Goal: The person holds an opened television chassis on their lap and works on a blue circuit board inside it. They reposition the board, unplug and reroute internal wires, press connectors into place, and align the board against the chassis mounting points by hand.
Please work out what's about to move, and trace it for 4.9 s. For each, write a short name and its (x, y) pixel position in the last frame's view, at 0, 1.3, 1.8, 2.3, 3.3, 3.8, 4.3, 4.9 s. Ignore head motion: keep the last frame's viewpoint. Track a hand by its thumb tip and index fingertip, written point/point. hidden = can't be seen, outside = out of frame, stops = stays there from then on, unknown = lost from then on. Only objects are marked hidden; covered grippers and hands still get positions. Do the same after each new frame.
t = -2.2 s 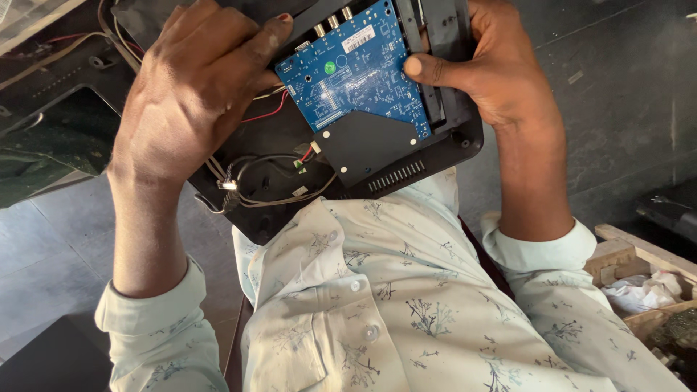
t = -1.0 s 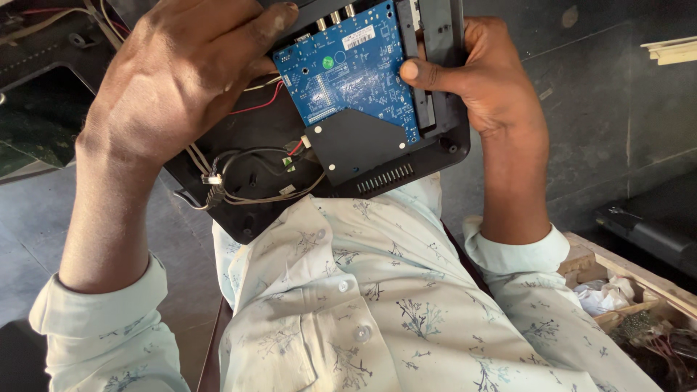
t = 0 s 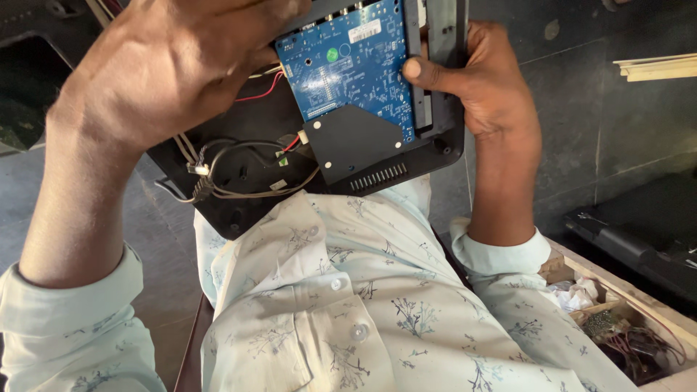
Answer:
black television chassis: (256, 120) outside (304, 14) (320, 27) (288, 13) (305, 21) (318, 41) (320, 57)
blue circuit board: (348, 70) (358, 82) (376, 118) (394, 132) (402, 114) (408, 113) (409, 124) (393, 140)
black bracket strip with port holes: (316, 11) (333, 6) (325, 41) (322, 44) (296, 26) (336, 57) (333, 66) (336, 105)
left hand: (266, 59)/(291, 11) (270, 62)/(318, 7) (283, 98)/(309, 43) (286, 73)/(294, 57) (224, 103)/outside (247, 115)/(178, 93) (238, 119)/(185, 105) (229, 130)/(154, 109)
right hand: (406, 74)/(414, 48) (409, 80)/(414, 52) (426, 114)/(430, 85) (434, 121)/(440, 83) (435, 104)/(443, 55) (440, 104)/(448, 53) (447, 114)/(461, 55) (433, 127)/(445, 114)

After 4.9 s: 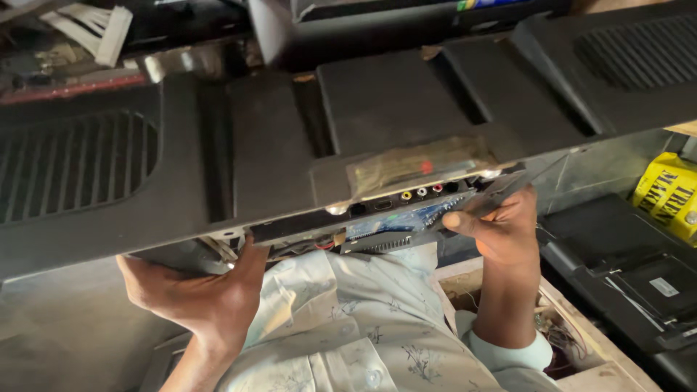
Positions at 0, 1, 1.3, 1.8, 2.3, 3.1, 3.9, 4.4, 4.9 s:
black television chassis: (348, 147) (329, 117) (323, 97) (314, 102) (311, 107) (339, 83) (297, 30) (289, 28) (278, 34)
blue circuit board: (405, 221) (378, 183) (378, 170) (378, 159) (382, 161) (396, 178) (392, 169) stops
black bracket strip with port holes: (365, 213) (330, 150) (336, 136) (350, 139) (350, 144) (363, 191) (322, 140) (325, 140) (330, 142)
left hand: (250, 231)/(169, 215) (239, 193)/(131, 166) (241, 183)/(166, 153) (248, 184)/(197, 157) (253, 197)/(102, 161) (300, 200)/(292, 197) (232, 200)/(196, 196) (245, 199)/(211, 184) (253, 196)/(226, 180)
right hand: (447, 220)/(459, 208) (429, 197)/(436, 165) (428, 187)/(437, 155) (430, 178)/(437, 154) (432, 178)/(440, 153) (431, 196)/(435, 155) (434, 188)/(437, 139) (432, 187)/(435, 145) (430, 187)/(433, 146)

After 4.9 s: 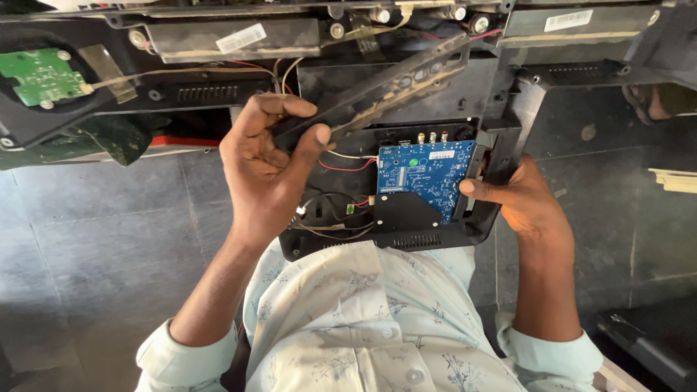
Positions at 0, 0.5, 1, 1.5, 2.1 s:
black television chassis: (348, 71) (352, 74) (367, 82) (375, 87) (364, 96)
black bracket strip with port holes: (376, 90) (376, 94) (387, 124) (400, 134) (409, 138)
left hand: (322, 130)/(308, 112) (326, 134)/(311, 115) (337, 144)/(334, 131) (346, 148)/(364, 131) (344, 164)/(333, 148)
right hand: (461, 188)/(462, 156) (462, 186)/(464, 155) (461, 186)/(462, 157) (458, 189)/(461, 156) (455, 191)/(464, 170)

